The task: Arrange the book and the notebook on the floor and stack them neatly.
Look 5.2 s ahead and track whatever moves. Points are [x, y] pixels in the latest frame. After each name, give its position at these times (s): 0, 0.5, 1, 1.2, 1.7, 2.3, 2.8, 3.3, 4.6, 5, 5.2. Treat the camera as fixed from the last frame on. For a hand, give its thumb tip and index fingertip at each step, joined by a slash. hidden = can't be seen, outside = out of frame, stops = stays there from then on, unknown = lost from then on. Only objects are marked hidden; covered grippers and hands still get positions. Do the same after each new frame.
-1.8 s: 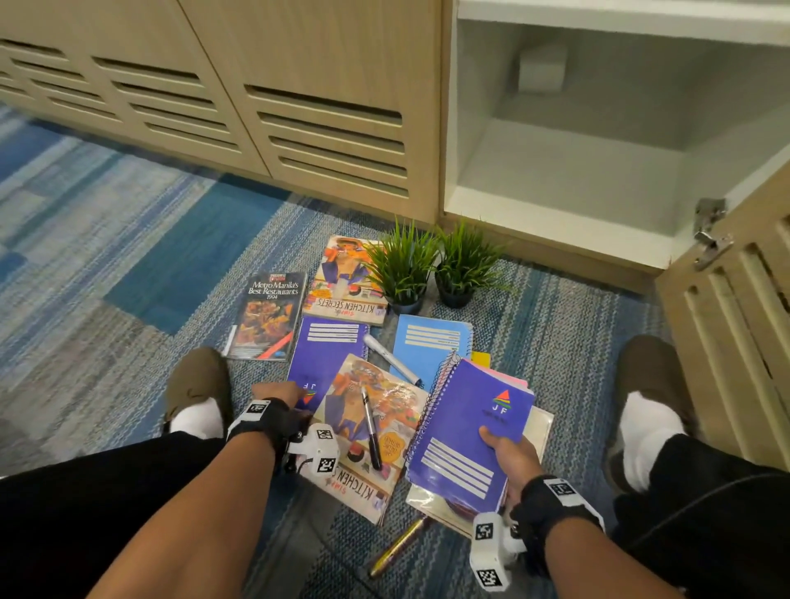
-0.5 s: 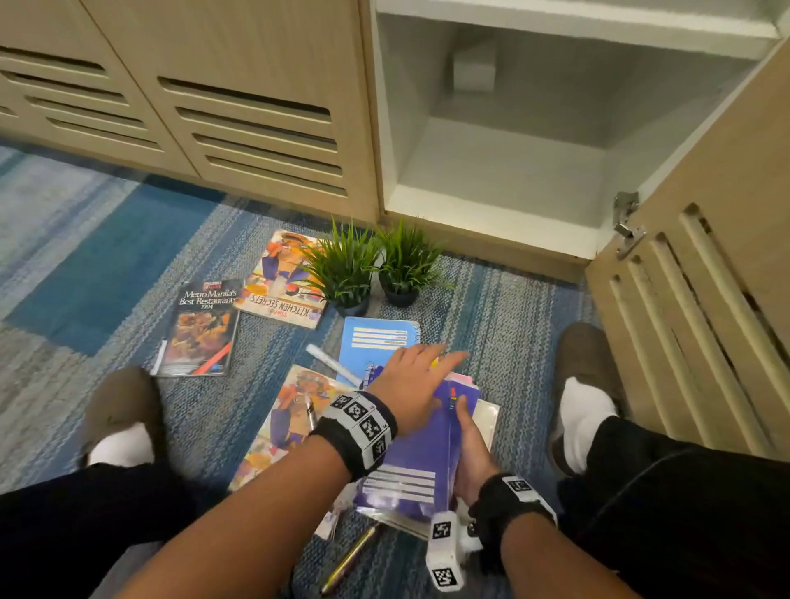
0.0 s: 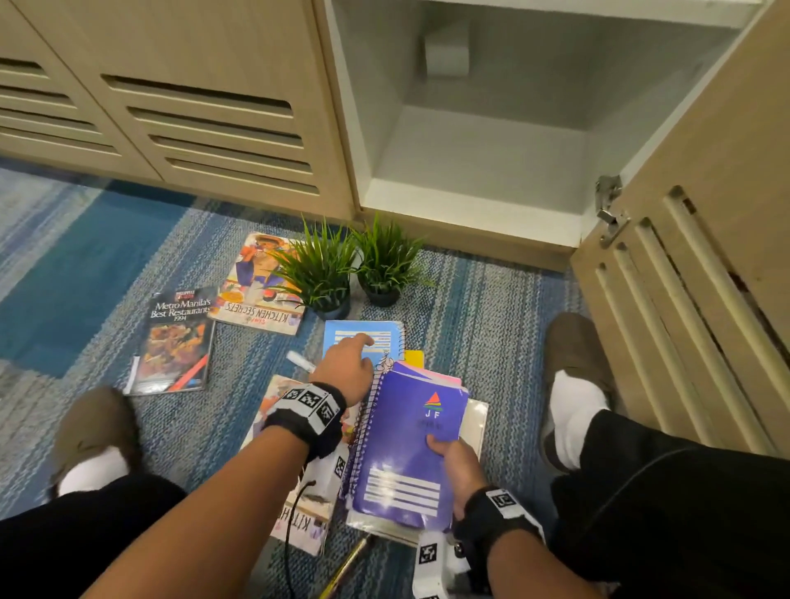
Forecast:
light blue spiral notebook: [367, 345] [364, 364] [342, 358] [335, 320] [404, 446] [407, 448] [429, 446] [446, 467] hidden hidden hidden
yellow spiral notebook: [413, 359] [413, 359] [413, 359] [413, 359] [413, 359] [385, 365] [355, 355] [425, 446] [355, 361] [358, 363] [356, 345]
left hand: [364, 357]/[370, 341] [380, 358]/[399, 339] [337, 330]/[355, 317] [305, 286]/[316, 261] [357, 417]/[333, 457] [356, 384]/[346, 383] [326, 314]/[325, 284] [392, 409]/[390, 396] [351, 393]/[326, 341] [354, 376]/[331, 338] [350, 364]/[322, 330]
right hand: [421, 438]/[419, 435] [430, 442]/[421, 432] [413, 434]/[411, 432] [416, 435]/[412, 437] [414, 425]/[409, 432] [412, 445]/[416, 432] [432, 446]/[437, 438] [427, 430]/[428, 429] [378, 370]/[377, 326] [372, 374]/[371, 333] [367, 358]/[377, 322]

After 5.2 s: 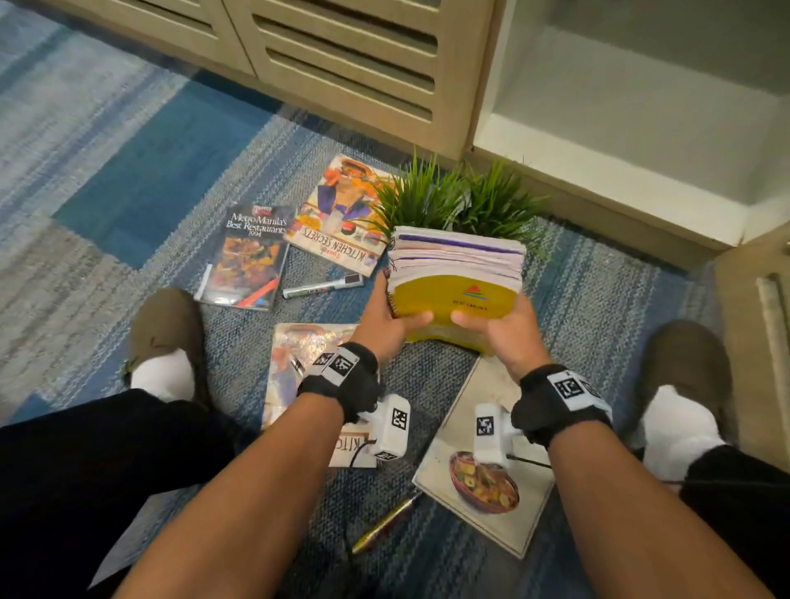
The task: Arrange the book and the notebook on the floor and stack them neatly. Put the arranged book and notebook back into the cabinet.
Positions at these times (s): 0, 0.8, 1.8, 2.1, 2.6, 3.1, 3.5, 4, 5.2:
yellow spiral notebook: [453, 306] [449, 318] [453, 319] [449, 322] [451, 323] [574, 294] [573, 298] [566, 293] [582, 287]
left hand: [431, 322]/[404, 278] [436, 326]/[413, 293] [432, 333]/[417, 291] [425, 331]/[419, 291] [424, 330]/[414, 293] [527, 304]/[512, 258] [549, 302]/[530, 280] [537, 313]/[524, 284] unknown
right hand: [453, 321]/[469, 283] [460, 334]/[472, 308] [463, 339]/[478, 310] [463, 332]/[475, 312] [465, 332]/[479, 312] [556, 332]/[579, 312] [579, 321]/[593, 317] [572, 311]/[588, 326] unknown

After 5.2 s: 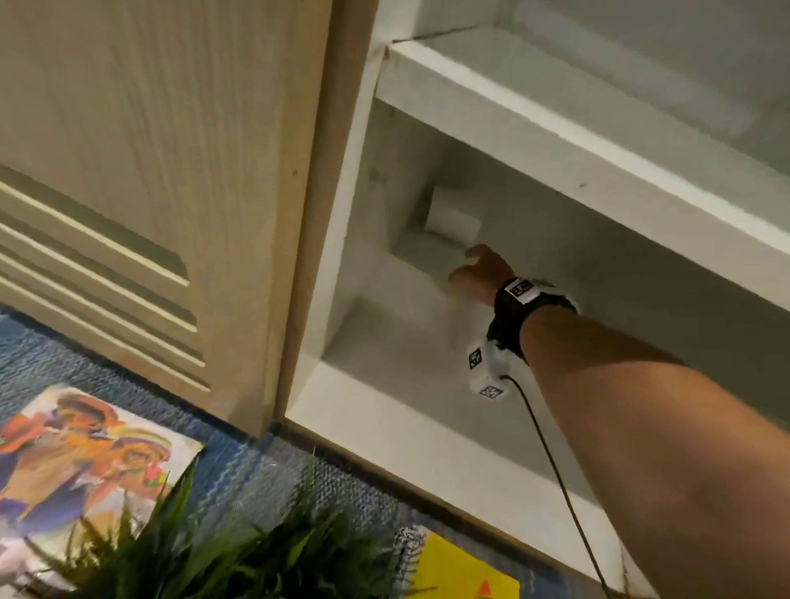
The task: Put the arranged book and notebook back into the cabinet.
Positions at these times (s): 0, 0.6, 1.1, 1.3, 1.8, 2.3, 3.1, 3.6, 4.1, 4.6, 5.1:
white plastic cup: [454, 215] hidden hidden hidden hidden hidden outside stops

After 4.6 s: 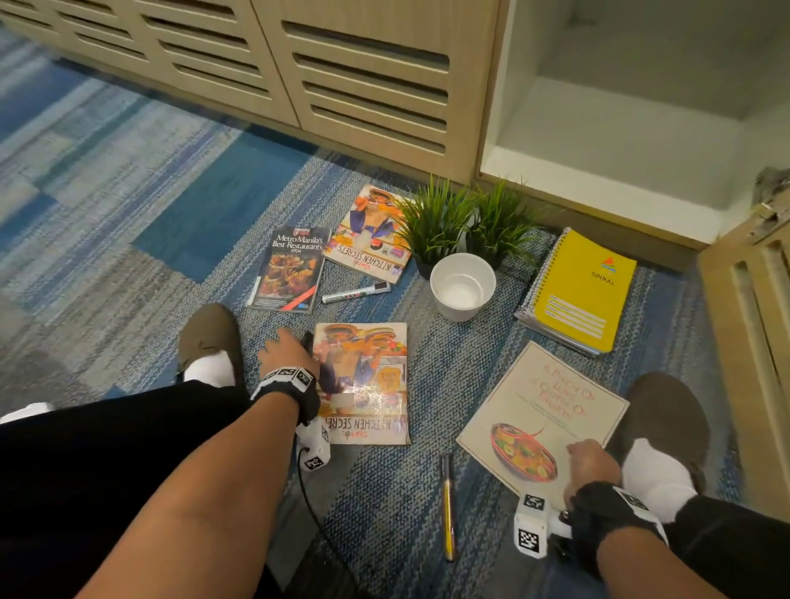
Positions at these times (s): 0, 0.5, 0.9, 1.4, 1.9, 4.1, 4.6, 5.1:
cream cookbook with bowl picture: [542, 424] [538, 423] [522, 417] [488, 498] [489, 500] hidden hidden hidden
Kitchen Secrets cookbook: [359, 382] [362, 381] [371, 355] [486, 428] [483, 424] stops
Kitchen Secrets cookbook: [372, 233] [372, 233] [372, 233] [372, 233] [372, 233] [373, 252] [360, 212] [384, 282]
black-capped marker: [306, 343] [288, 368] stops
left hand: [314, 358]/[291, 345] [355, 378]/[335, 374] [343, 325]/[344, 328] [509, 420]/[534, 411] [449, 435]/[435, 396] [361, 280]/[362, 286] [327, 227]/[335, 223] [406, 263]/[425, 251]
right hand: [568, 448]/[563, 454] [564, 453]/[565, 452] [552, 440]/[559, 427] [529, 414]/[507, 426] [523, 405]/[504, 422] [504, 417]/[502, 426] [504, 419]/[506, 432] [507, 418]/[514, 435]

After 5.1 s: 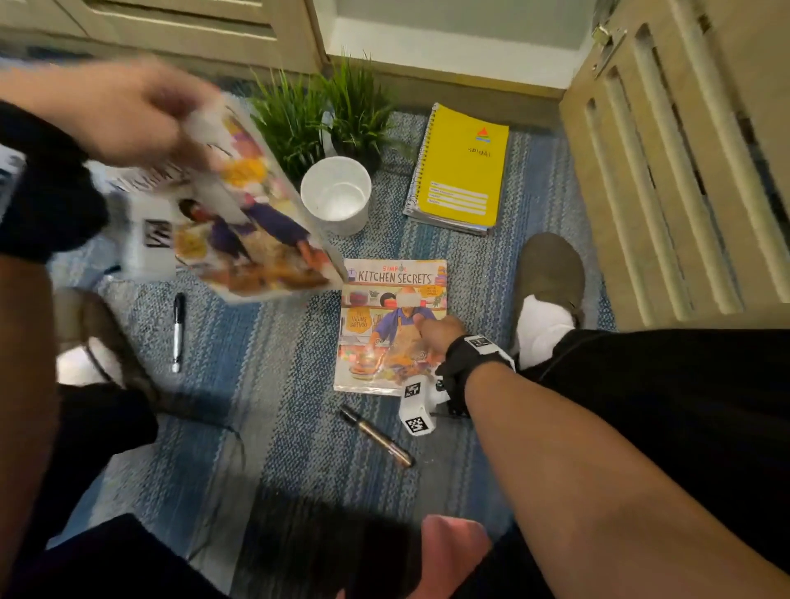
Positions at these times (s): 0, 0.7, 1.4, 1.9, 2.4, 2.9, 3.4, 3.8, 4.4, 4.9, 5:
Kitchen Secrets cookbook: [228, 207] [386, 321] [387, 323] [386, 320] [388, 326] [356, 315] [338, 311] [257, 283] [330, 275] [382, 269] [379, 258]
Metro Manila's Best Restaurants book: [145, 219] [145, 219] [143, 213] [146, 220] [109, 136] [407, 329] [389, 327] [336, 281] [330, 298] [321, 294] [323, 296]
left hand: [227, 175]/[245, 155] [345, 299]/[320, 285] [175, 253]/[149, 247] [167, 268]/[129, 256] [103, 219]/[98, 211] [379, 368]/[349, 360] [366, 341]/[346, 329] [315, 310]/[300, 282] [323, 319]/[310, 298] [317, 317]/[300, 298] [319, 323]/[299, 297]
right hand: [414, 315]/[427, 328] [401, 295]/[404, 315] [394, 323]/[410, 322] [393, 324]/[414, 323] [395, 316]/[416, 321] [423, 281]/[405, 308] [385, 325]/[406, 304] [353, 296]/[358, 252] [349, 311]/[361, 277] [353, 302]/[366, 270] [356, 307]/[369, 277]

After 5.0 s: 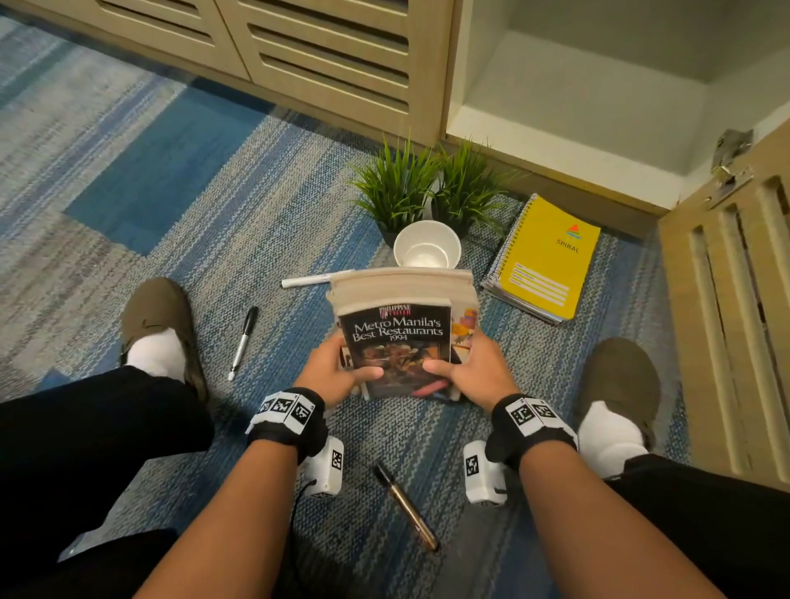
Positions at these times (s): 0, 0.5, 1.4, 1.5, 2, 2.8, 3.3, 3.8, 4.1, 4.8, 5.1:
white plastic cup: [427, 247] [427, 247] [427, 247] [427, 247] [427, 247] [427, 247] [427, 247] [427, 247] [421, 257] [333, 273] [334, 273]
Kitchen Secrets cookbook: [460, 327] [480, 376] [478, 357] [478, 357] hidden hidden hidden hidden hidden hidden hidden
Metro Manila's Best Restaurants book: [397, 350] [426, 397] [431, 373] stops
black-capped marker: [243, 342] [243, 342] [243, 326] [245, 324] [300, 271] [362, 220] [430, 198] [430, 232] [418, 237] [342, 252] [320, 272]
white marker: [311, 279] [311, 279] [311, 279] [311, 279] [322, 277] [374, 220] [440, 198] [434, 229] [430, 230] [354, 257] [346, 253]
gold marker: [406, 505] [406, 505] [367, 408] [351, 354] [358, 259] [386, 236] [439, 224] [442, 234] [447, 241] [344, 285] [342, 286]
left hand: [381, 372]/[368, 341] [410, 409]/[390, 394] [257, 343]/[247, 339] [254, 342]/[233, 334] [296, 288]/[290, 280] [375, 228]/[375, 220] [420, 225]/[426, 218] [365, 312]/[374, 304] [415, 256]/[395, 256] [316, 292]/[319, 295] [315, 281]/[300, 283]
right hand: [422, 367]/[439, 340] [440, 416]/[451, 416] [368, 432]/[370, 432] [352, 372]/[355, 376] [353, 269]/[360, 271] [370, 218]/[379, 230] [421, 205]/[428, 203] [421, 229]/[434, 236] [425, 240]/[435, 222] [446, 259]/[446, 251] [473, 273]/[480, 283]

